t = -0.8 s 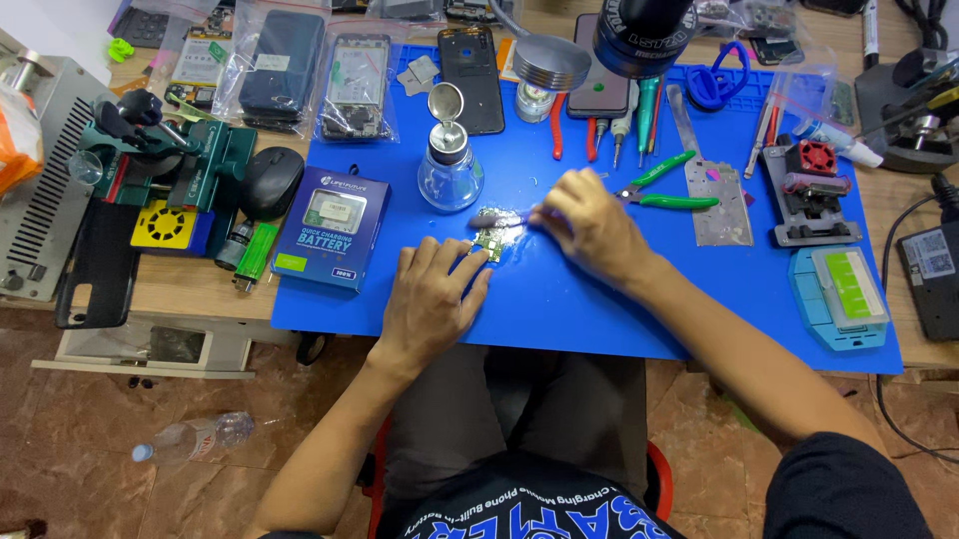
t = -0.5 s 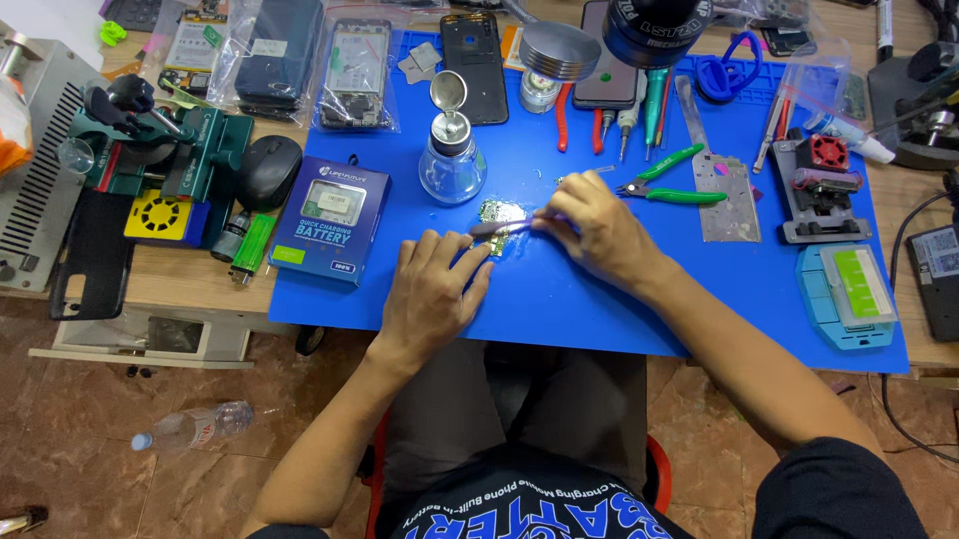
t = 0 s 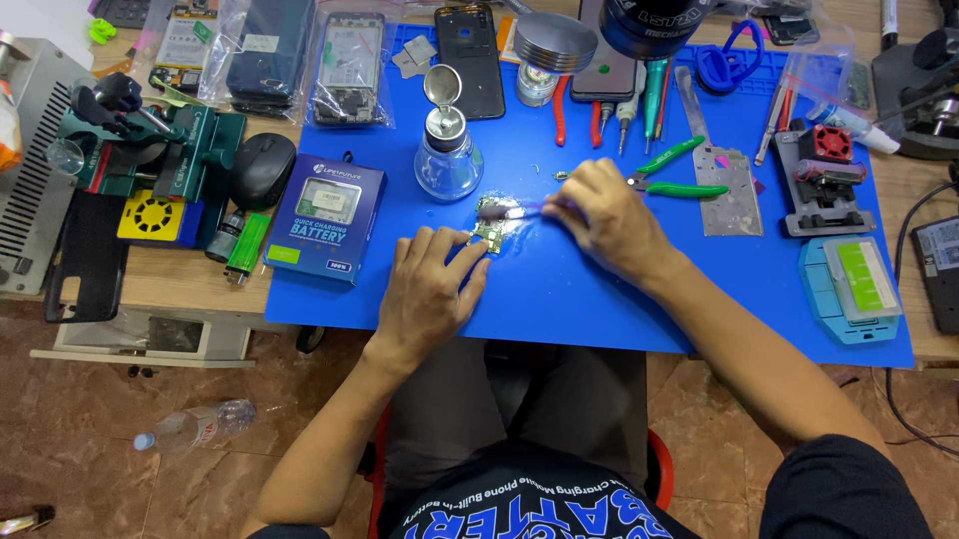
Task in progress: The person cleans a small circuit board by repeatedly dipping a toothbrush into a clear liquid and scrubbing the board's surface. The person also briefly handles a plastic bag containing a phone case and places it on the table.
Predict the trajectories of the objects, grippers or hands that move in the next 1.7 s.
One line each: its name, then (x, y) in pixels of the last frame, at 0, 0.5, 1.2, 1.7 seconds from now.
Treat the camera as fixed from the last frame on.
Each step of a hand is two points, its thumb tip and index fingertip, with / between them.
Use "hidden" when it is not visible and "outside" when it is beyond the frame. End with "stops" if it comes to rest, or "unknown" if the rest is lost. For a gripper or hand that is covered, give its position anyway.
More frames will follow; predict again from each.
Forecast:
purple toothbrush: (530, 211) (541, 211) (574, 189) (573, 195)
left hand: (487, 260)/(483, 246) (488, 267)/(492, 246) (502, 245)/(513, 199) (489, 245)/(483, 205)
right hand: (544, 206)/(561, 207) (559, 211)/(577, 215) (586, 195)/(596, 203) (586, 201)/(596, 206)

